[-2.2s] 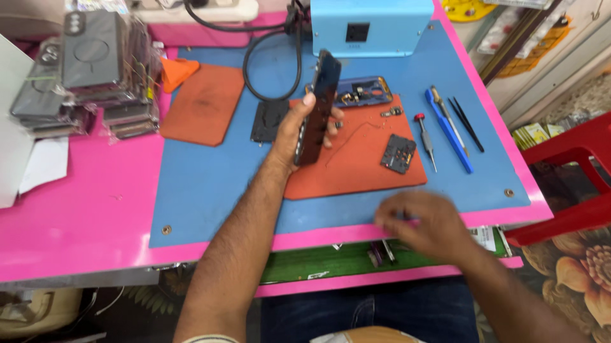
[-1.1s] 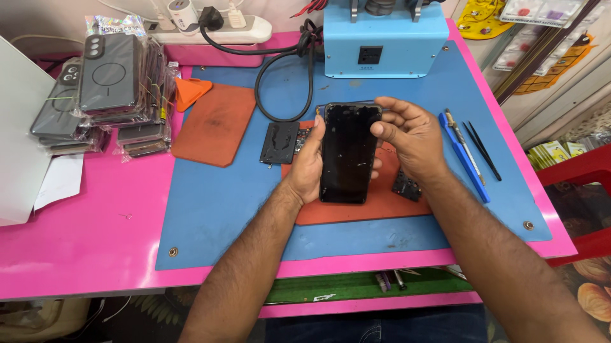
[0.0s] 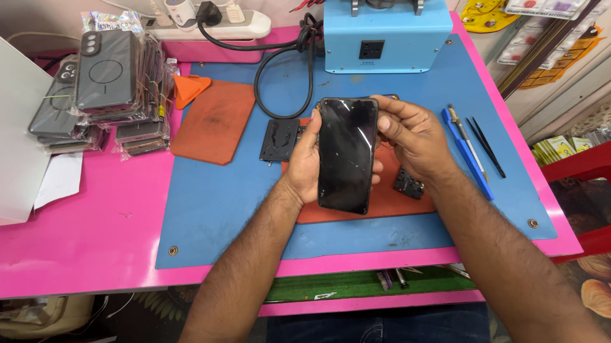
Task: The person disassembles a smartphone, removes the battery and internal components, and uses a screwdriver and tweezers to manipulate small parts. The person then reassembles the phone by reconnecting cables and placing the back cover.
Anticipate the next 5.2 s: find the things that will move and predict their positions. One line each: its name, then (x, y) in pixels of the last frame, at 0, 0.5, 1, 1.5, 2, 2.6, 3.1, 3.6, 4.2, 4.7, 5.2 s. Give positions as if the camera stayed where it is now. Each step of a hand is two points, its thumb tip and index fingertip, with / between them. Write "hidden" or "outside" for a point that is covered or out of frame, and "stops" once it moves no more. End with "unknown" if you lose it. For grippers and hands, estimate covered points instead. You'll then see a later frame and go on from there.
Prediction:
black smartphone screen and frame: (347, 154) (346, 154) (345, 152) (339, 144) (326, 134) (320, 130) (349, 149) (351, 147) (349, 150) (359, 149) (362, 152)
left hand: (309, 110)/(371, 129) (310, 110)/(369, 129) (308, 108)/(371, 126) (297, 107)/(364, 121) (278, 103)/(342, 109) (274, 102)/(340, 104) (326, 121)/(366, 125) (331, 126)/(369, 132) (337, 131)/(371, 139) (343, 136)/(375, 138) (352, 143)/(384, 138)
right hand: (383, 120)/(370, 102) (381, 116)/(369, 99) (379, 114)/(367, 99) (372, 117)/(366, 99) (370, 122)/(364, 103) (382, 107)/(384, 90) (363, 135)/(374, 107) (365, 135)/(378, 110) (370, 128)/(378, 116) (387, 127)/(386, 119) (395, 130)/(401, 125)

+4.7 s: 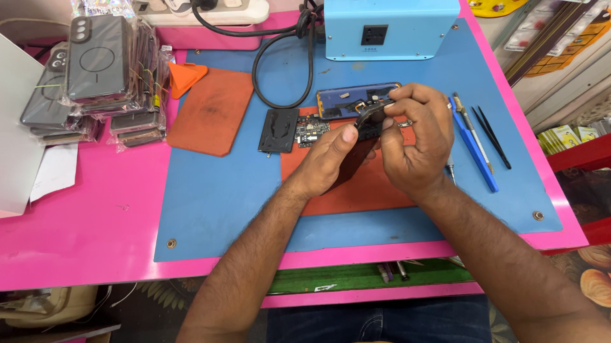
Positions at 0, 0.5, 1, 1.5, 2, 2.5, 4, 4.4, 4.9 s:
black smartphone screen and frame: (363, 141) (366, 145) (356, 141) (349, 163) (353, 167) (355, 169) (356, 162) (355, 163) (360, 164)
left hand: (346, 128)/(379, 130) (355, 135)/(388, 129) (351, 138)/(378, 113) (340, 139)/(350, 120) (347, 145)/(355, 123) (352, 148)/(360, 126) (350, 151)/(364, 123) (349, 152)/(360, 125) (361, 147)/(373, 115)
right hand: (392, 118)/(391, 110) (401, 121)/(407, 116) (359, 166)/(392, 113) (343, 165)/(380, 118) (346, 165)/(378, 117) (347, 163)/(383, 119) (358, 170)/(389, 114) (355, 169)/(384, 118) (358, 156)/(386, 119)

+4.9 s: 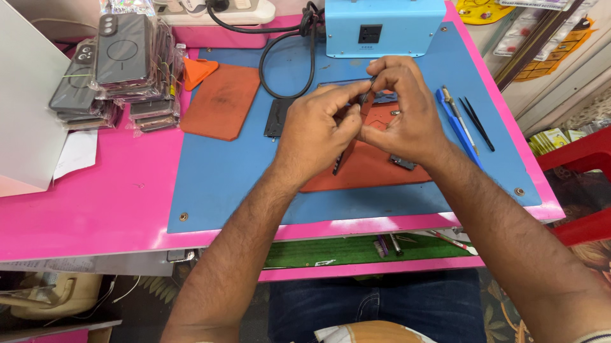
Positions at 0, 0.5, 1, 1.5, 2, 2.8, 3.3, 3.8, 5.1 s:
black smartphone screen and frame: (356, 126) (354, 118) (352, 116) (350, 113) (350, 113) (354, 112) (356, 112) (361, 107) (356, 131)
left hand: (357, 108)/(366, 82) (353, 101)/(365, 71) (349, 110)/(363, 66) (345, 110)/(361, 64) (342, 115)/(354, 63) (345, 116)/(351, 87) (344, 123)/(349, 92) (339, 148)/(345, 118) (352, 111)/(361, 93)
right hand: (355, 123)/(377, 86) (356, 112)/(376, 72) (349, 118)/(373, 71) (356, 118)/(373, 70) (355, 116)/(371, 71) (359, 84)/(375, 64) (358, 84)/(374, 63) (367, 71)/(387, 54) (389, 112)/(378, 96)

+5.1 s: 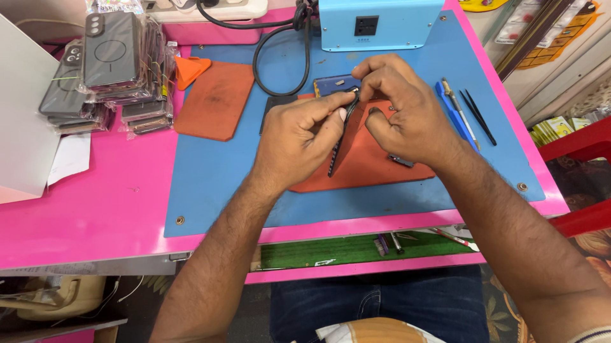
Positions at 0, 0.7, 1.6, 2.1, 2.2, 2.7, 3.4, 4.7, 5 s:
black smartphone screen and frame: (347, 133) (345, 134) (347, 128) (346, 125) (346, 125) (347, 100) (334, 137) (336, 153) (335, 151)
left hand: (341, 113)/(350, 94) (340, 126)/(350, 103) (337, 129)/(353, 92) (331, 128)/(345, 89) (328, 127)/(342, 86) (326, 94)/(334, 54) (350, 108)/(355, 62) (358, 124)/(368, 114) (360, 125)/(370, 120)
right hand: (381, 112)/(368, 96) (377, 115)/(368, 103) (380, 110)/(371, 94) (379, 108)/(377, 88) (378, 108)/(373, 86) (366, 74)/(364, 55) (351, 115)/(367, 81) (362, 142)/(384, 117) (362, 141)/(383, 120)

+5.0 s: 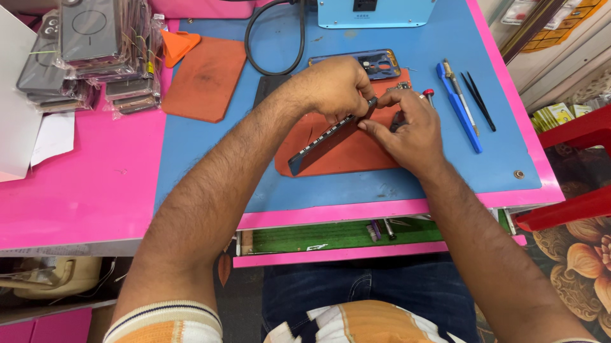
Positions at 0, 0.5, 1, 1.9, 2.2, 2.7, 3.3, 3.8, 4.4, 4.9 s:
left hand: (358, 109)/(369, 104) (358, 108)/(369, 102) (362, 111)/(362, 109) (362, 114)/(358, 107) (358, 127)/(360, 115) (346, 129)/(355, 121) (346, 132)/(350, 123) (332, 133)/(332, 133) (327, 134)/(334, 133) (333, 125)/(326, 131)
right hand: (360, 127)/(382, 104) (359, 129)/(380, 104) (360, 128)/(384, 106) (360, 126)/(383, 102) (361, 127)/(382, 102) (361, 128)/(383, 102) (353, 136)/(363, 106) (353, 136)/(360, 105) (350, 139)/(357, 104) (349, 139)/(357, 103)

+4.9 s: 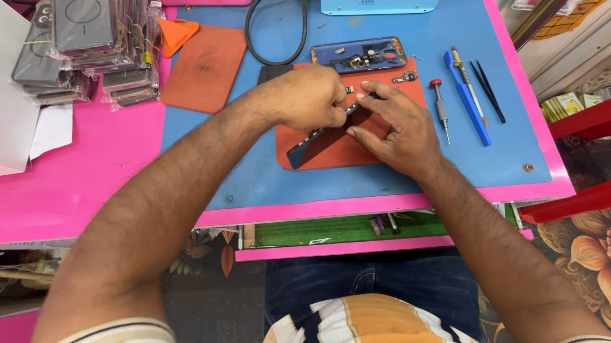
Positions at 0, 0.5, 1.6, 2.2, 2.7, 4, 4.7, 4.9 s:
left hand: (334, 119)/(327, 125) (349, 113)/(333, 117) (325, 136)/(328, 132) (318, 133)/(321, 130) (345, 119)/(329, 119) (295, 149)/(296, 145) (312, 134)/(300, 133) (335, 121)/(321, 118)

